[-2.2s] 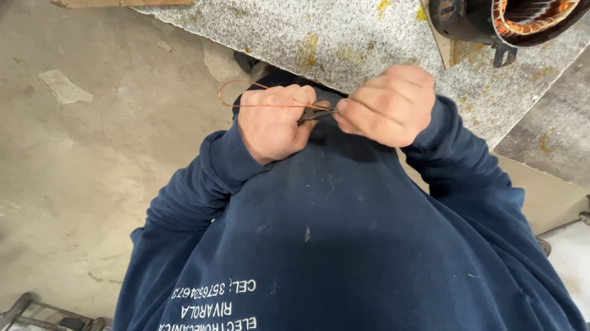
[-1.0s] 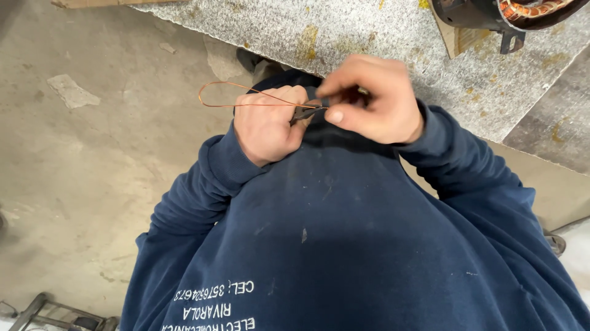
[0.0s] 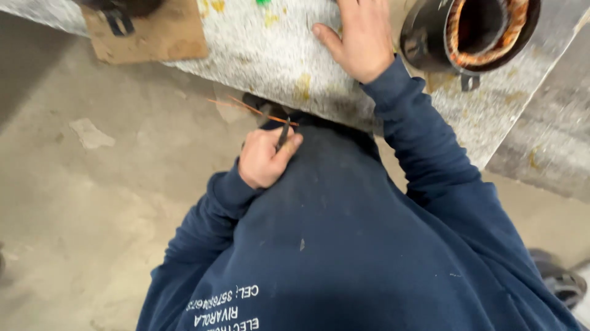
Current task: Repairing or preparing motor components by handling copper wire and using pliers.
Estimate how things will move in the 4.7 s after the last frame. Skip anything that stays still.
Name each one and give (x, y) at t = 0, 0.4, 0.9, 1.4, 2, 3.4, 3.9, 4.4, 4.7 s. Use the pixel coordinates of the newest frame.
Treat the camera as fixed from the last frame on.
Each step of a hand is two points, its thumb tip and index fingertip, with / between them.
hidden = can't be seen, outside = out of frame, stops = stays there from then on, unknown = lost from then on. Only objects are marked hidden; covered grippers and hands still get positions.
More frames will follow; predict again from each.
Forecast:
copper wire loop: (254, 110) (244, 107) (260, 97) (253, 47) (294, 84) (238, 166) (219, 190) (226, 184) (240, 121)
red-handled needle-nose pliers: (282, 140) (276, 136) (281, 129) (278, 105) (314, 131) (286, 145) (269, 144) (276, 135) (287, 131)
small silver nippers: hidden (325, 10) (359, 50) (350, 92) (350, 138) (340, 153) (307, 191) (311, 174) (321, 145)
left hand: (299, 136)/(289, 145) (295, 135)/(284, 152) (301, 127)/(291, 143) (266, 119)/(288, 145) (308, 145)/(314, 158) (313, 156)/(295, 118) (307, 140)/(277, 82) (314, 120)/(280, 82) (309, 148)/(288, 111)
right hand: (317, 37)/(324, 8) (319, 16)/outside (349, 69)/(352, 54) (342, 106)/(333, 109) (350, 148)/(339, 157) (340, 166)/(326, 187) (317, 197)/(304, 222) (320, 187)/(301, 209) (342, 159)/(328, 173)

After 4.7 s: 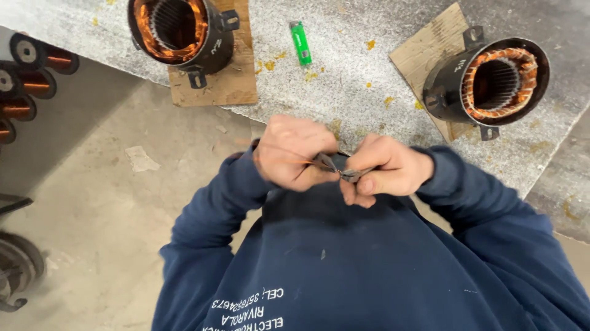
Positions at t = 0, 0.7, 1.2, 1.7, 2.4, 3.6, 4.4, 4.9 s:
copper wire loop: (286, 153) (278, 141) (276, 174) (275, 181) (274, 179) (301, 154) (280, 133) (268, 141)
red-handled needle-nose pliers: (323, 163) (311, 170) (317, 157) (318, 166) (320, 174) (314, 186) (299, 160) (309, 158)
small silver nippers: (351, 176) (409, 206) (345, 199) (339, 198) (342, 190) (346, 182) (341, 187) (338, 190)
left hand: (341, 178)/(325, 147) (324, 190)/(308, 186) (344, 167)/(321, 144) (346, 173)/(321, 150) (338, 185)/(321, 167) (314, 194)/(294, 210) (303, 172)/(286, 182) (322, 166)/(313, 162)
right hand: (369, 188)/(356, 201) (395, 215)/(380, 205) (356, 204)/(332, 225) (349, 204)/(327, 224) (350, 198)/(330, 207) (355, 194)/(357, 187) (362, 162)/(358, 144) (345, 191)/(326, 202)

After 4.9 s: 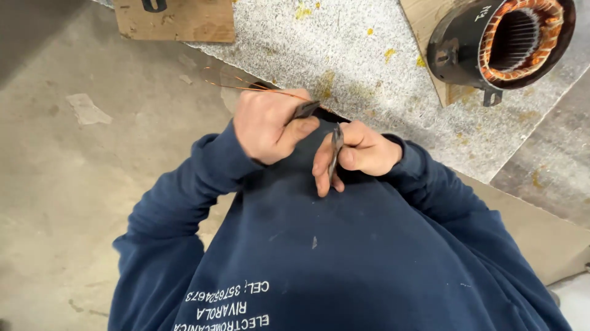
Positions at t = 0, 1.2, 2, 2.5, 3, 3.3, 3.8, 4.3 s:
copper wire loop: (254, 85) (279, 104) (108, 106) (110, 160) (112, 203) (121, 205) (138, 207) (157, 210)
red-handled needle-nose pliers: (303, 110) (286, 142) (145, 114) (114, 123) (127, 181) (142, 181) (149, 186) (169, 203)
small silver nippers: (336, 149) (323, 138) (327, 26) (277, 17) hidden hidden hidden hidden
blue and red handled cutting pliers: hidden hidden hidden hidden hidden outside (188, 112) (163, 125)
left hand: (318, 120)/(306, 115) (287, 153)/(278, 157) (156, 120)/(156, 120) (120, 122)/(127, 118) (122, 167)/(136, 167) (146, 182)/(160, 179) (150, 194)/(190, 183) (160, 216)/(199, 198)
right hand: (343, 151)/(318, 163) (333, 153)/(329, 142) (341, 31)/(344, 13) outside outside outside (218, 135)/(210, 130) (167, 128)/(143, 134)

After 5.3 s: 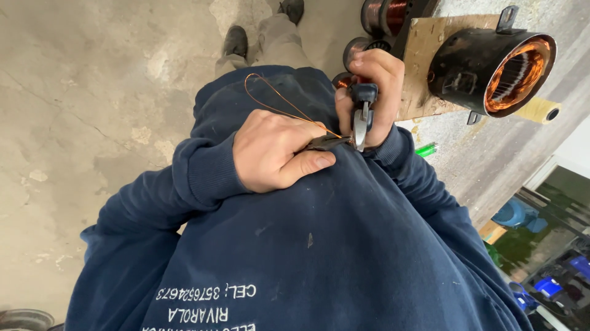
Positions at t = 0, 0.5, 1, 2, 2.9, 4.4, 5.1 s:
copper wire loop: (286, 105) (287, 105) (288, 107) (271, 93) (281, 29) (334, 25) outside
red-handled needle-nose pliers: (321, 144) (322, 146) (321, 148) (307, 129) (308, 73) (347, 74) outside
blue and red handled cutting pliers: (362, 106) (361, 108) (362, 110) (378, 33) hidden hidden outside
left hand: (332, 163)/(316, 148) (333, 166)/(317, 149) (332, 168)/(318, 149) (319, 149)/(305, 134) (318, 95)/(305, 86) (347, 88)/(343, 75) outside
right hand: (349, 88)/(359, 65) (341, 92)/(360, 67) (339, 92)/(356, 70) (354, 67)/(360, 28) unknown

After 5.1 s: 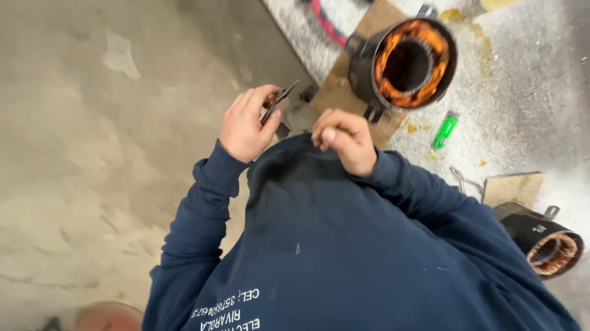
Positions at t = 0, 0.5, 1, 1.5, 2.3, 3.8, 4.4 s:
copper wire loop: (274, 119) (281, 69) (239, 56) (230, 84) (282, 208) (264, 207) (246, 211)
red-handled needle-nose pliers: (275, 103) (262, 17) outside outside outside hidden hidden
right hand: (330, 130)/(322, 134) (311, 103)/(302, 109) (249, 88)/(240, 93) (236, 129)/(241, 128) (293, 234)/(296, 233) (275, 230)/(277, 227) (259, 235)/(261, 235)

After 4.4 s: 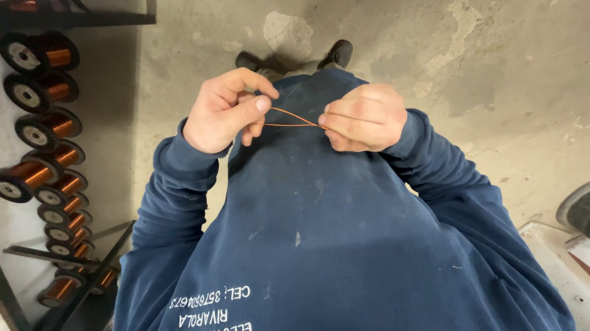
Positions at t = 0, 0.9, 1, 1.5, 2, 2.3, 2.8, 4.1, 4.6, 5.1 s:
copper wire loop: (288, 119) (294, 78) (295, 77) (283, 102) (283, 79) (279, 81) (279, 90) (271, 84) (280, 76) (257, 56)
left hand: (264, 100)/(269, 94) (270, 93)/(266, 70) (269, 89)/(266, 69) (259, 74)/(269, 74) (267, 94)/(257, 59) (263, 86)/(255, 77) (262, 87)/(261, 106) (287, 91)/(304, 87) (241, 67)/(263, 77) (229, 47)/(246, 36)
right hand: (325, 121)/(323, 118) (336, 76)/(334, 74) (336, 78)/(333, 75) (321, 101)/(321, 99) (330, 80)/(329, 78) (315, 79)/(312, 69) (299, 92)/(299, 87) (302, 94)/(300, 104) (308, 83)/(305, 104) (313, 70)/(306, 96)

